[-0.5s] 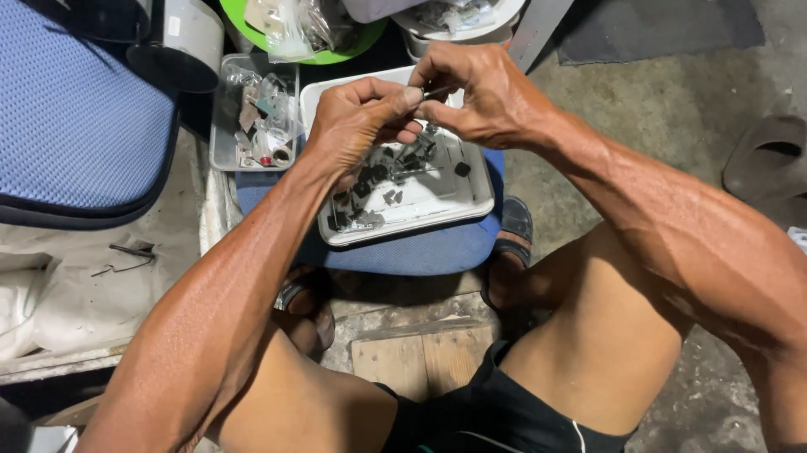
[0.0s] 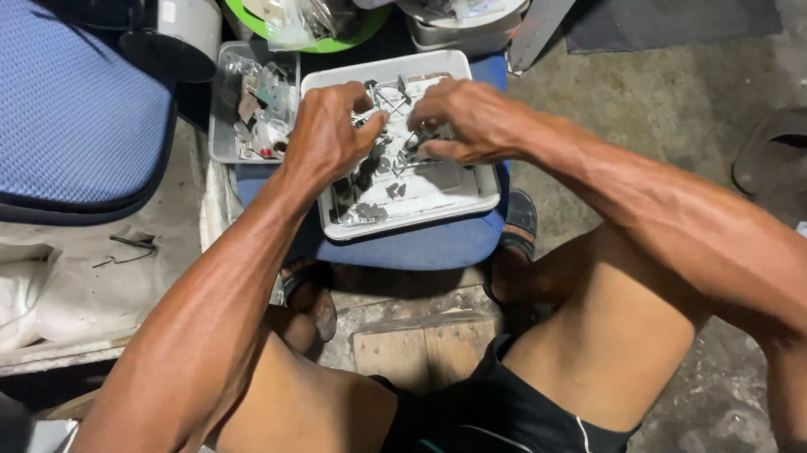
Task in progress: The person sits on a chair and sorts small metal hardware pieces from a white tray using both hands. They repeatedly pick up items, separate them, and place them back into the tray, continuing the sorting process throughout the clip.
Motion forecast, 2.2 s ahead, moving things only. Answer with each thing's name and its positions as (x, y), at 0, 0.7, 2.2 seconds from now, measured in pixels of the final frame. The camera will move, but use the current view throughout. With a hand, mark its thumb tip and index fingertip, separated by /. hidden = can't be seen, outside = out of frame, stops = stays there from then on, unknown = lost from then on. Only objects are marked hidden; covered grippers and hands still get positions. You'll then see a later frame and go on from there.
thin metal rotary bit: (362, 120) (362, 124) (373, 108)
right hand: (426, 150)/(423, 135) (431, 117)/(427, 116) (433, 141)/(425, 142)

